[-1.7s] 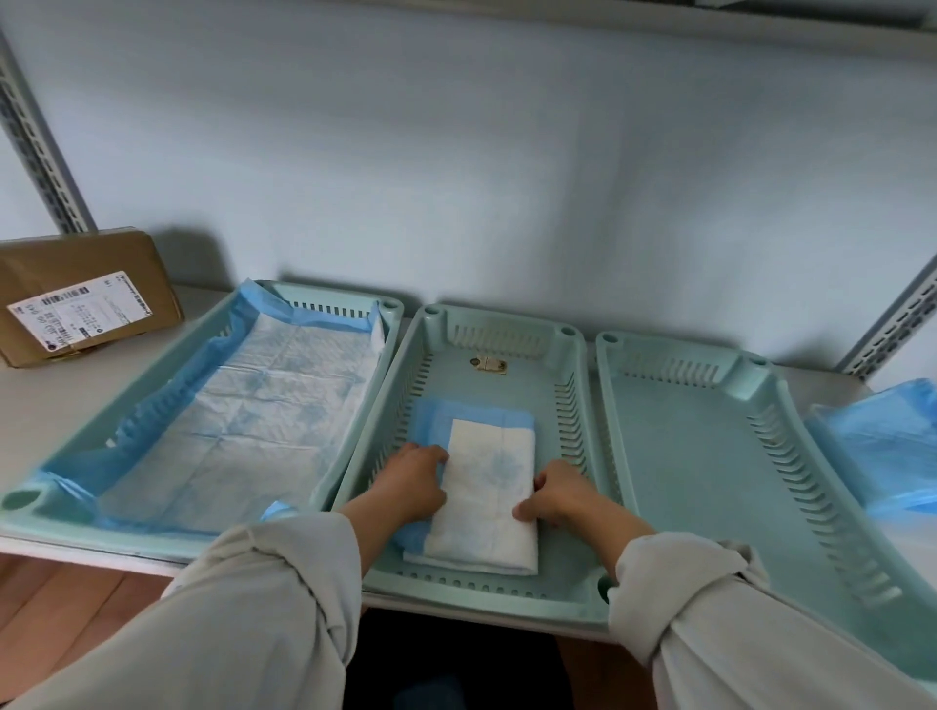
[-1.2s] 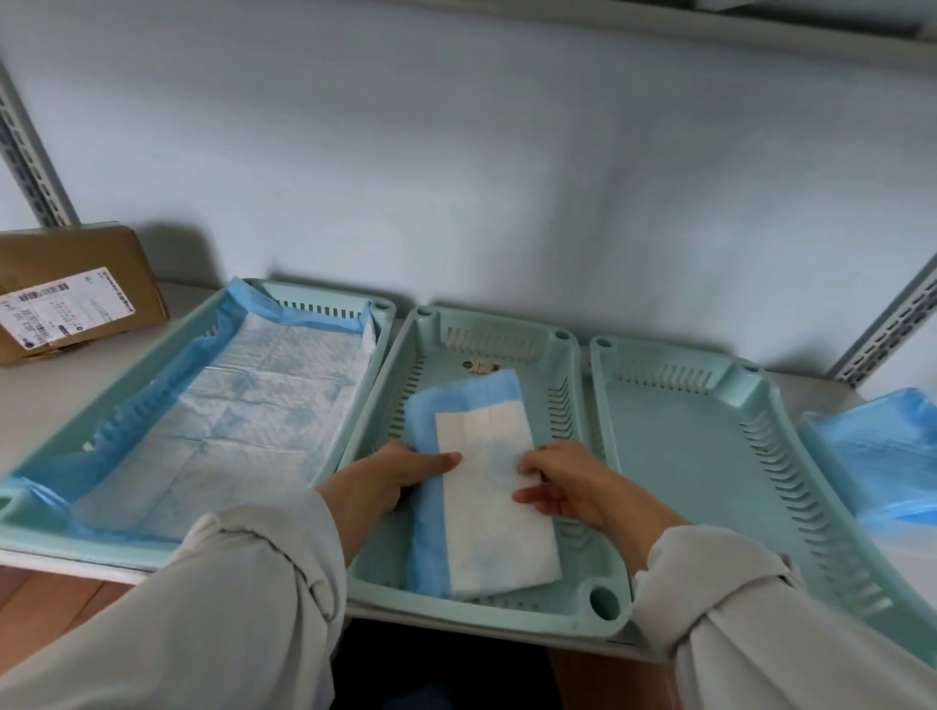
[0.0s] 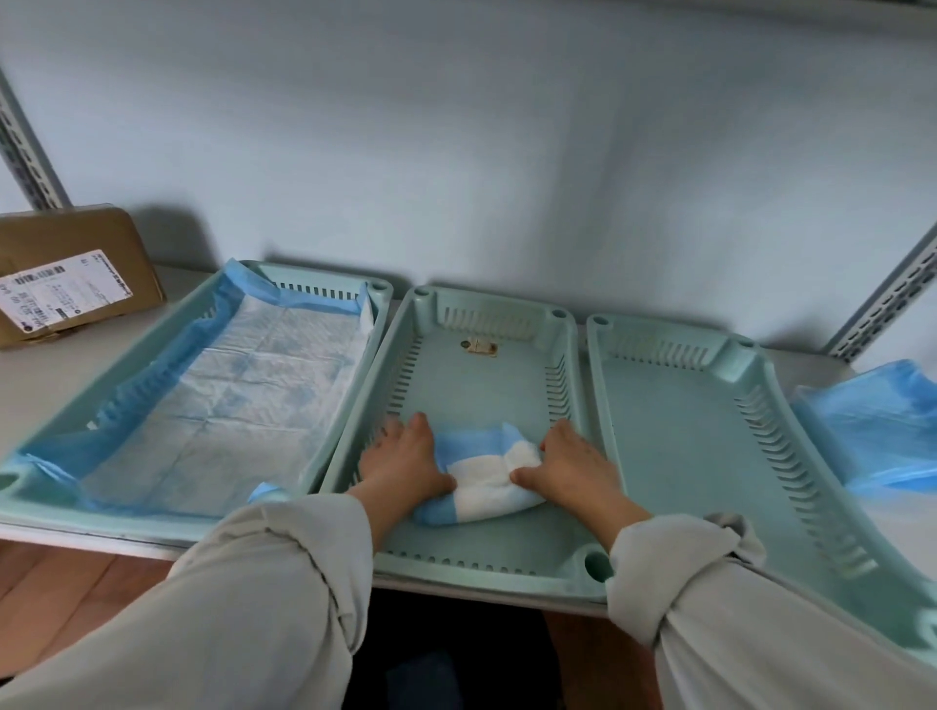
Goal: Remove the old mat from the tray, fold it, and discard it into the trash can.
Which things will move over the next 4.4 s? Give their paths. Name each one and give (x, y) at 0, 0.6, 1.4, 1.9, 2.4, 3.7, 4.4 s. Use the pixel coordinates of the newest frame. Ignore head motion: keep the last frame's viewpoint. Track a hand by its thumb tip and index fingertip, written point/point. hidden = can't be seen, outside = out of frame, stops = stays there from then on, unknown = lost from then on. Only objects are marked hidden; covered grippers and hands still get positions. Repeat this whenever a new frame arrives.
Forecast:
white pad with blue border: (477, 474) (489, 473) (471, 465) (465, 571) (459, 655) (423, 701) (423, 701)
left hand: (447, 477)/(419, 423) (470, 499)/(495, 459) (477, 467)/(463, 447) (433, 631)/(445, 575) (384, 662)/(398, 653) (357, 539)/(370, 574) (265, 491)/(282, 471)
right hand: (516, 473)/(549, 442) (516, 494)/(488, 461) (519, 466)/(530, 458) (509, 593)/(493, 567) (476, 663)/(472, 680) (398, 649)/(418, 659) (279, 467)/(282, 465)

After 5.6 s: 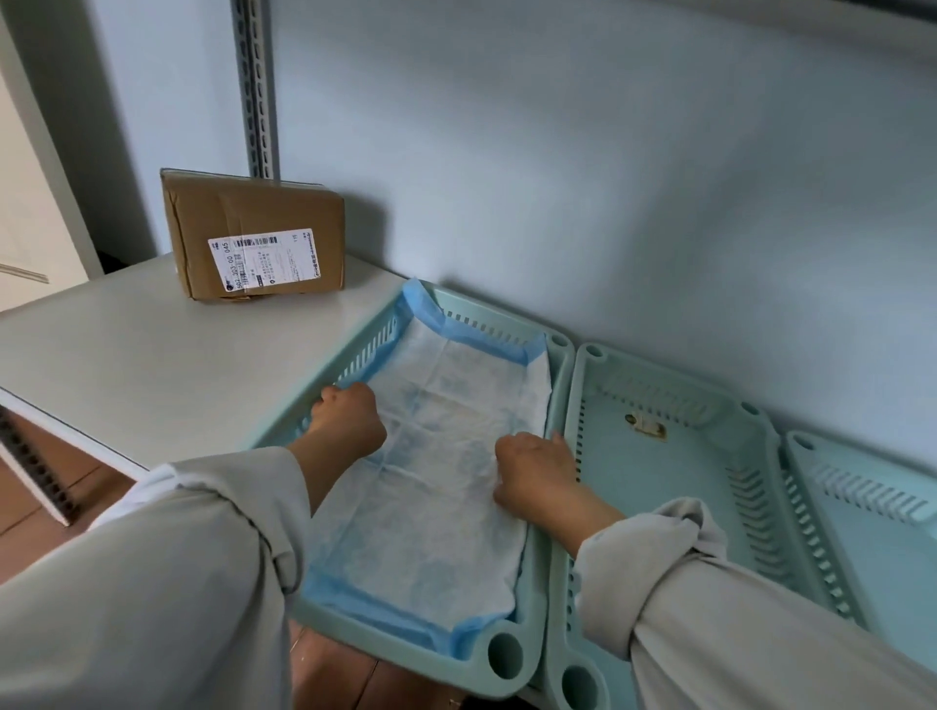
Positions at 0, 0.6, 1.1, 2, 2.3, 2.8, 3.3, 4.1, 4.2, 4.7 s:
white pad with blue border: (432, 468) (434, 449) (434, 470) (681, 482) (754, 548) (793, 571) (813, 465) (741, 583) (745, 588) (720, 585)
left hand: (367, 422)/(353, 400) (413, 375)/(398, 386) (392, 318)/(409, 355) (620, 365)/(609, 360) (655, 402)/(594, 393) (689, 474)/(648, 438) (663, 416)/(635, 386) (567, 525)/(561, 483) (591, 499)/(602, 456) (621, 642)/(651, 584)
right hand: (509, 471)/(501, 454) (519, 418)/(522, 417) (548, 443)/(554, 437) (867, 403)/(848, 404) outside outside outside (913, 672)/(900, 652) (913, 677)/(903, 656) (753, 697)/(716, 609)

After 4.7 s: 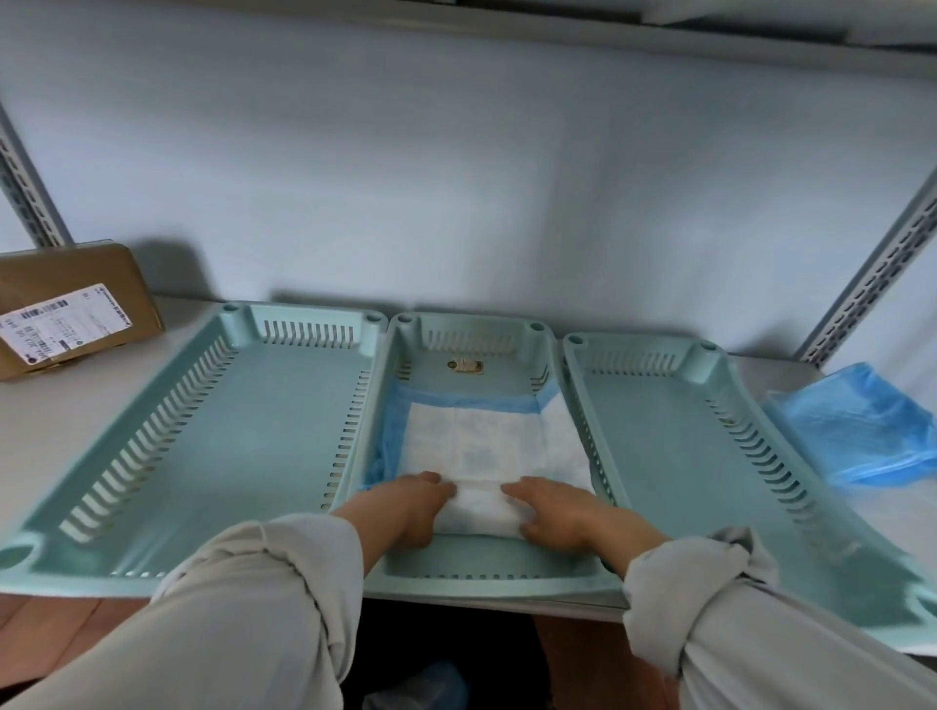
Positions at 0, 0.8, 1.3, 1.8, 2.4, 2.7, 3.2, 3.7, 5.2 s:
white pad with blue border: (483, 457) (478, 458) (479, 443) (481, 430) (516, 352) (485, 501) (496, 449) (490, 468) (419, 392)
left hand: (427, 525)/(456, 478) (436, 530)/(477, 481) (476, 462)/(474, 440) (464, 367)/(452, 383) (440, 355)/(426, 372) (395, 530)/(368, 519) (419, 400)/(413, 402) (455, 475)/(464, 445) (413, 395)/(429, 389)
right hand: (518, 524)/(500, 477) (536, 512)/(516, 493) (549, 426)/(568, 441) (580, 410)/(608, 423) (588, 369)/(606, 380) (559, 529)/(586, 528) (553, 410)/(570, 418) (513, 501)/(526, 485) (428, 416)/(439, 397)

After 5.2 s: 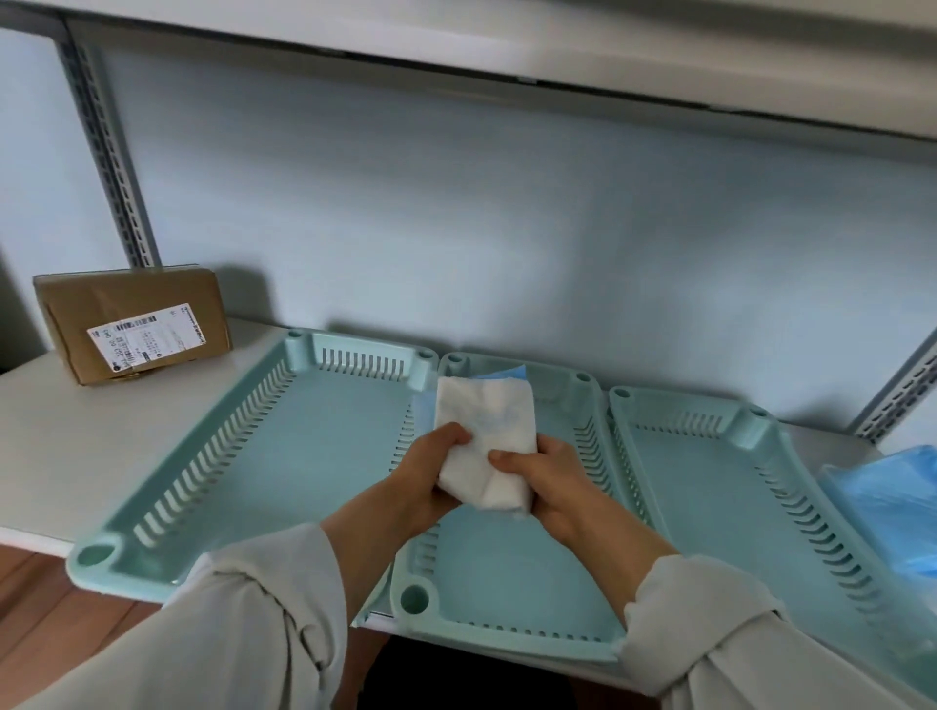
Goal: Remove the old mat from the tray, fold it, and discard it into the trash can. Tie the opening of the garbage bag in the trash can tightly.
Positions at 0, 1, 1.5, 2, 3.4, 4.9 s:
white pad with blue border: (483, 436) (507, 517) outside outside outside outside
black garbage bag with red drawstring: (466, 678) (466, 678) (466, 678) (466, 678) outside outside
left hand: (475, 439)/(489, 434) (499, 492)/(455, 456) outside/(473, 695) (436, 695)/(428, 655) (383, 696)/(385, 669) outside
right hand: (487, 460)/(495, 442) (532, 550)/(518, 511) outside/(522, 691) outside/(502, 690) outside outside

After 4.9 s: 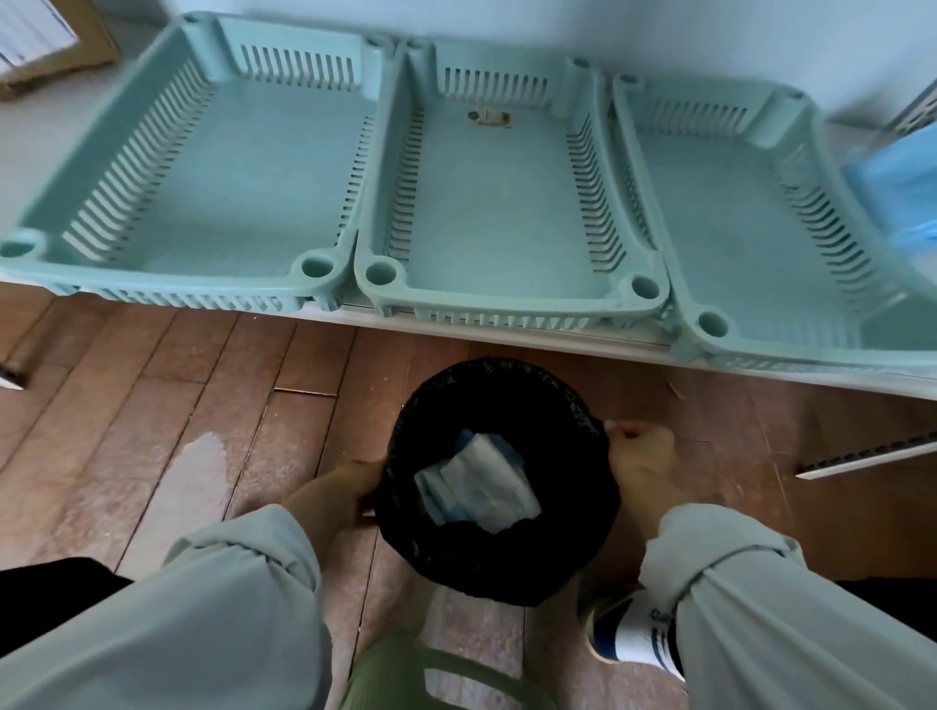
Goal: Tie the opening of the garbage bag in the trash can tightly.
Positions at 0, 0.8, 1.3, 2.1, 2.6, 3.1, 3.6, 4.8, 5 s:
black garbage bag with red drawstring: (496, 480) (471, 485) (486, 486) (499, 484) (495, 508) (499, 502) (496, 513) (490, 489) (492, 488)
left hand: (399, 463)/(401, 482) (433, 394)/(423, 395) (489, 358)/(479, 365) (546, 313)/(536, 317) (569, 418)/(572, 351) (554, 396)/(569, 372) (541, 358)/(584, 332) (502, 404)/(547, 395) (528, 329)/(523, 355)
right hand: (603, 421)/(600, 429) (514, 407)/(513, 406) (510, 461)/(531, 434) (569, 375)/(564, 353) (559, 403)/(569, 353) (581, 360)/(568, 374) (620, 264)/(597, 274) (558, 326)/(526, 346) (563, 344)/(544, 338)

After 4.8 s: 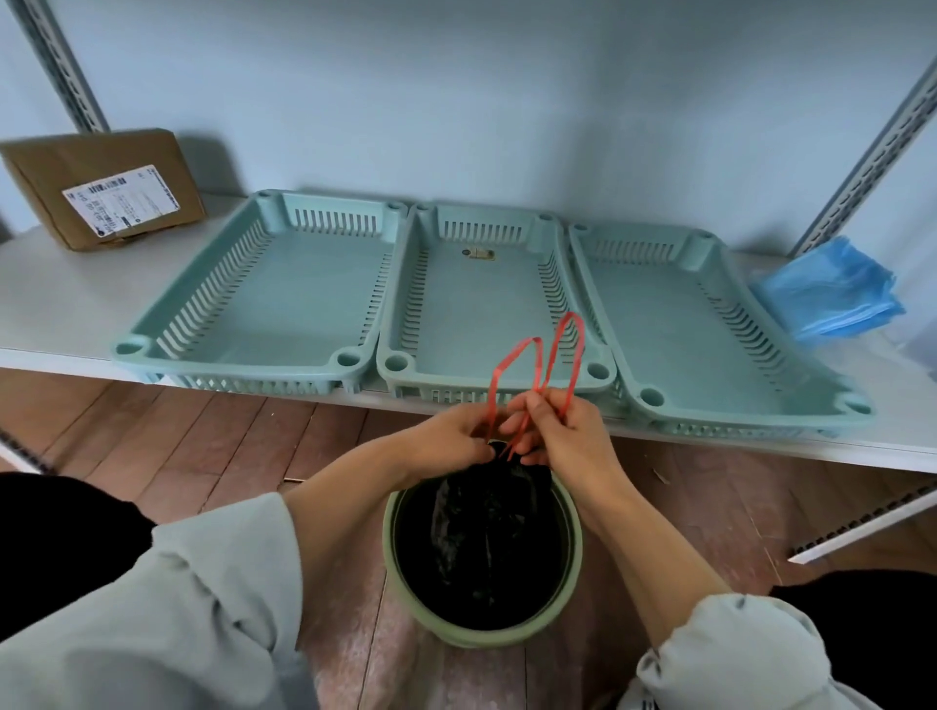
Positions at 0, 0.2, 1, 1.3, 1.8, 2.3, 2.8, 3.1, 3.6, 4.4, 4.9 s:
black garbage bag with red drawstring: (483, 530) (485, 531) (496, 548) (496, 544) (495, 549) (487, 542) (484, 549) (485, 544) (492, 547) (489, 546) (493, 535)
left hand: (491, 459)/(524, 449) (508, 400)/(506, 420) (539, 471)/(533, 478) (517, 474)/(520, 490) (527, 458)/(541, 482) (511, 415)/(522, 431) (537, 425)/(522, 440) (532, 421)/(514, 440) (500, 445)/(526, 418) (520, 437)/(535, 464) (482, 389)/(500, 401)
right hand: (529, 395)/(506, 409) (534, 410)/(521, 407) (549, 387)/(532, 426) (543, 395)/(523, 435) (511, 402)/(501, 403) (527, 432)/(507, 446) (484, 475)/(489, 493) (482, 459)/(501, 498) (528, 452)/(510, 476) (522, 446)/(530, 449) (538, 442)/(533, 442)

